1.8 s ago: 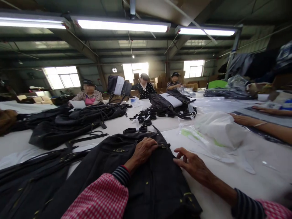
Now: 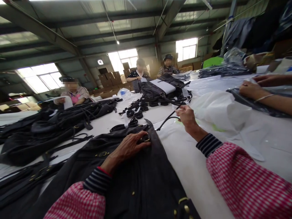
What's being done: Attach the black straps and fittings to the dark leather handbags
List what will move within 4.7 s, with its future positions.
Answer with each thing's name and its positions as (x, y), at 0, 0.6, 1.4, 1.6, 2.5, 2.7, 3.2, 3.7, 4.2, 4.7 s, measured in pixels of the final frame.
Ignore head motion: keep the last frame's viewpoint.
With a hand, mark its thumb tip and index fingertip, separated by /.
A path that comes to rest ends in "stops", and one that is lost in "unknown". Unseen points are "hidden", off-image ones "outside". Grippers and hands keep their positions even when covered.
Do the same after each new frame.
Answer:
black leather handbag with brass fittings: (128, 176) (125, 178) (114, 180) (112, 181) (105, 200) (103, 195) (104, 195) (102, 196) (102, 194) (125, 187)
left hand: (151, 144)/(149, 136) (139, 135)/(137, 140) (189, 203)/(175, 183) (175, 193)/(166, 183) (142, 183)/(135, 192) (139, 185)/(132, 189) (135, 187)/(127, 188) (134, 186)/(127, 186) (134, 179)/(129, 185) (161, 163)/(160, 166)
right hand: (175, 111)/(177, 107) (159, 156)/(159, 156) unknown

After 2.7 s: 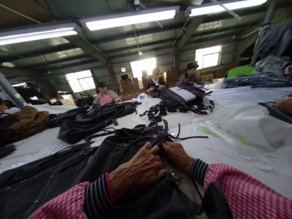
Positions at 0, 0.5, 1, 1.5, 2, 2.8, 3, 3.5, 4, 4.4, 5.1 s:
black leather handbag with brass fittings: (135, 173) (132, 175) (131, 175) (134, 172) (152, 171) (152, 142) (156, 135) (152, 144) (148, 148) (148, 150) (146, 153)
left hand: (166, 171)/(159, 173) (161, 172)/(154, 172) (161, 171)/(154, 170) (162, 165)/(156, 170) (185, 158)/(183, 161) unknown
right hand: (164, 147)/(163, 147) (165, 146)/(162, 146) (165, 143)/(162, 144) (168, 165)/(171, 170) (192, 159)/(195, 166) (188, 156)/(187, 160) (184, 156)/(186, 157) (224, 134)/(223, 140) (201, 127)/(201, 128) (199, 126)/(198, 125) (175, 143)/(178, 146)

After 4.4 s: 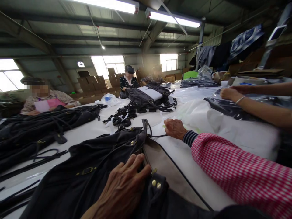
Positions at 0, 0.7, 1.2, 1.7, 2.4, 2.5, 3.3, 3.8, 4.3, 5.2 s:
black leather handbag with brass fittings: (107, 179) (103, 187) (98, 184) (100, 190) outside outside outside (94, 191) (105, 160) (101, 168)
left hand: (138, 177)/(151, 174) (141, 176)/(148, 174) (141, 174)/(139, 176) (154, 190)/(147, 202) (147, 182)/(135, 204) (147, 188)/(140, 212) (143, 201)/(143, 212) (138, 181)/(142, 166) (135, 154)/(135, 161) (138, 160)/(141, 161)
right hand: (167, 128)/(166, 127) (145, 155)/(148, 158) (141, 156)/(139, 157) (150, 161)/(144, 159) (150, 216)/(140, 215) (157, 218)/outside (147, 186)/(148, 188) (149, 176)/(144, 179) (140, 159)/(139, 154) (144, 161)/(140, 161)

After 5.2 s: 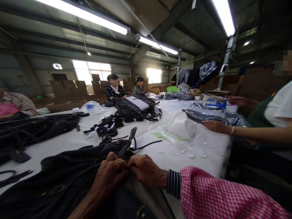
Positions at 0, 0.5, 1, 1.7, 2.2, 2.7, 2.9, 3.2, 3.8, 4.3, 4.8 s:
black leather handbag with brass fittings: (84, 186) (99, 168) (94, 181) (86, 207) (81, 216) outside outside outside outside (81, 218) (75, 214)
right hand: (133, 171)/(128, 171) (187, 145)/(187, 146) (193, 146)/(192, 147) (212, 169)/(208, 168) (164, 160)/(166, 161) (156, 155)/(155, 157) (153, 169)/(153, 171) (141, 187)/(142, 187) (139, 185)/(142, 185) (141, 186)/(140, 186) (118, 137)/(116, 138)

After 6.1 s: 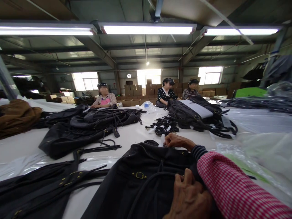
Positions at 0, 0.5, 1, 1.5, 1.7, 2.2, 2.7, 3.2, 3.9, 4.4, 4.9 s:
black leather handbag with brass fittings: (144, 186) (152, 160) (154, 179) (156, 208) (158, 217) outside outside outside outside outside outside
bundled black strap with white band and clasps: (160, 144) (162, 138) (256, 141) outside outside outside outside outside outside outside outside
left hand: (211, 204)/(207, 202) (192, 187)/(198, 192) unknown
right hand: (169, 148)/(169, 147) (172, 141)/(171, 140) (268, 152)/(264, 151) outside outside outside unknown

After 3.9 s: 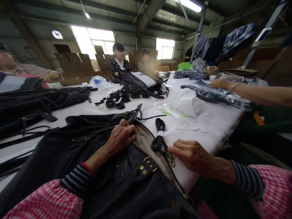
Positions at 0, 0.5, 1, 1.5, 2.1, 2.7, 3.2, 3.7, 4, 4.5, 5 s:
black leather handbag with brass fittings: (103, 167) (104, 167) (103, 170) (105, 170) (105, 170) (104, 170) (105, 172) (106, 173) (102, 168) stops
bundled black strap with white band and clasps: (161, 135) (161, 135) (160, 135) (159, 133) (161, 135) (158, 137) (153, 139) (153, 134) (148, 122) (135, 126) (134, 129)
right hand: (177, 151)/(171, 155) (180, 155)/(173, 159) (173, 151)/(176, 158) (178, 146)/(177, 151) (181, 151)/(181, 158) (173, 154)/(171, 159) (163, 159)/(157, 163) (155, 148)/(156, 150) (144, 136)/(144, 139) (136, 137)/(139, 138) (137, 137)/(139, 135)

